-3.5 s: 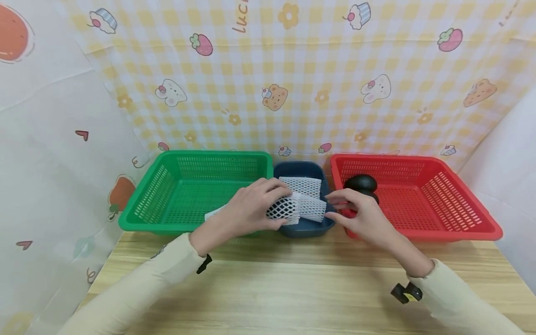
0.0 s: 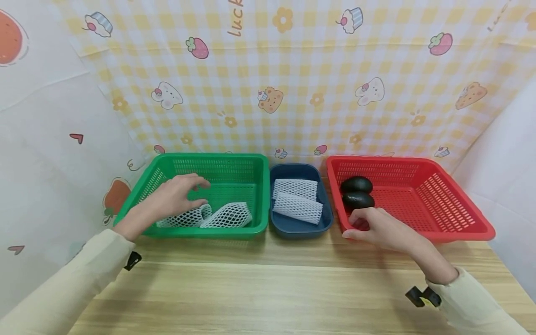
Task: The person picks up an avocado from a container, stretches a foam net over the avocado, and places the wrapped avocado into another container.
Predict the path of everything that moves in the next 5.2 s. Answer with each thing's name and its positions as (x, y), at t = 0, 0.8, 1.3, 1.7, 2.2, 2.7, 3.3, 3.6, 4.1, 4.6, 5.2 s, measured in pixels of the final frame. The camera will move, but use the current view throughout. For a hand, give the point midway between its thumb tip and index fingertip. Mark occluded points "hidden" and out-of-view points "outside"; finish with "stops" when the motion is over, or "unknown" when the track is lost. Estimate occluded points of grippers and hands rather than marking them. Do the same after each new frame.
left hand: (204, 197) (254, 198) (289, 219) (292, 234) stops
right hand: (344, 235) (344, 236) (344, 236) (344, 235) (345, 235) (354, 222) (360, 197) (363, 196) (360, 200) stops

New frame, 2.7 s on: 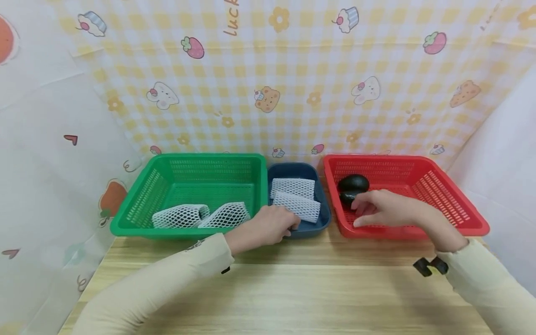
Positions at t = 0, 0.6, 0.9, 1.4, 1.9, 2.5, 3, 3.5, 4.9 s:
dark avocado: (351, 200) (351, 200) (351, 200) (356, 201) (355, 200) (357, 197) (354, 190) (352, 189) (323, 228)
right hand: (352, 220) (358, 195) (360, 194) (358, 198) (353, 200) (354, 200) (352, 196) (350, 194) (321, 232)

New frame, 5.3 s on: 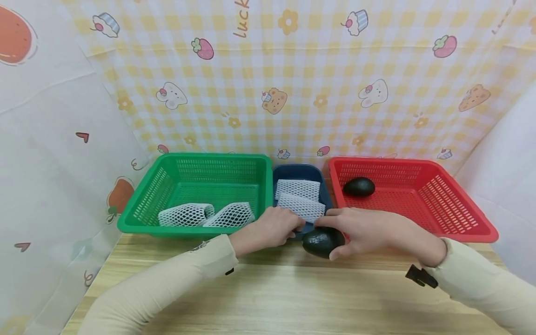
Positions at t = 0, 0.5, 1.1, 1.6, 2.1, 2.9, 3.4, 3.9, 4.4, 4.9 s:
dark avocado: (324, 242) (317, 261) (316, 271) stops
white foam net sleeve: (301, 207) (301, 207) (301, 207) (301, 207) (301, 207) (311, 212) (311, 215) (312, 218) (314, 209) (304, 200)
left hand: (292, 235) (293, 236) (292, 236) (300, 226) (308, 218) (315, 213) (316, 207) (315, 210) (316, 199) (299, 196)
right hand: (320, 247) (314, 264) (314, 277) stops

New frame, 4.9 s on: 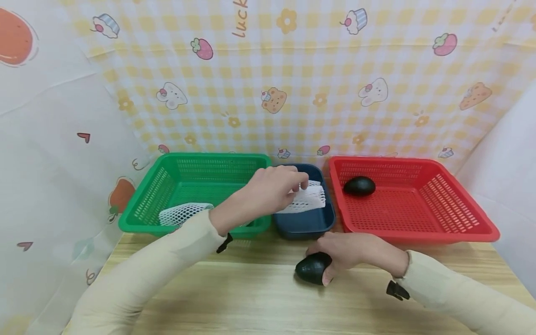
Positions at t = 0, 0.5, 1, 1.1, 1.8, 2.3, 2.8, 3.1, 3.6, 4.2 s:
dark avocado: (315, 268) (315, 268) (316, 268) (316, 267) (313, 255) stops
white foam net sleeve: (301, 199) (289, 201) (277, 207) (276, 206) (273, 207) (279, 209) (283, 210) (284, 208) (288, 209) (298, 196)
left hand: (299, 195) (286, 194) (275, 199) (273, 198) (270, 199) (279, 204) (281, 204) (282, 204) (282, 198) (273, 195)
right hand: (312, 273) (313, 273) (313, 271) (314, 270) (310, 246) (304, 222) (307, 220) (303, 221) (311, 215) (322, 201)

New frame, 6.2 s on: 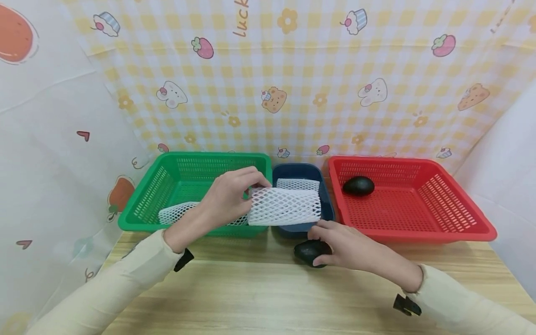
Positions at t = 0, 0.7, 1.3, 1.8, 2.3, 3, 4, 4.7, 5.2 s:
dark avocado: (313, 253) (314, 260) (317, 254) (330, 231) (333, 217) (322, 210) (317, 212) (312, 216) (308, 214)
left hand: (257, 192) (256, 197) (252, 198) (249, 198) (249, 199) (253, 201) (292, 219) (297, 214) (295, 214)
right hand: (309, 255) (311, 263) (314, 260) (327, 237) (330, 223) (319, 213) (312, 217) (308, 219) (315, 216)

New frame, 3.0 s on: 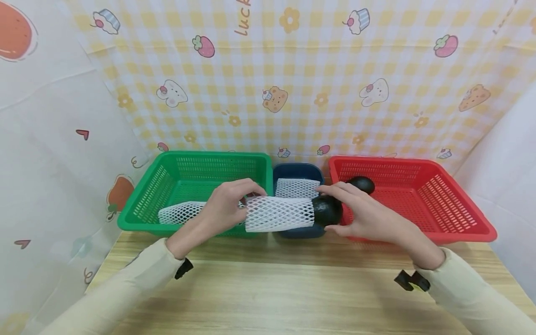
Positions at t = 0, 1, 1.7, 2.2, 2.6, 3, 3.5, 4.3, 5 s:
dark avocado: (323, 210) (319, 213) (313, 216) (309, 214) (302, 214) (296, 215) (291, 214) (286, 214) (284, 217)
left hand: (254, 201) (293, 219) (298, 215) (296, 214) (296, 216) (297, 216) (300, 217) stops
right hand: (320, 213) (313, 217) (309, 220) (316, 216) (310, 218) (303, 216) (303, 217) stops

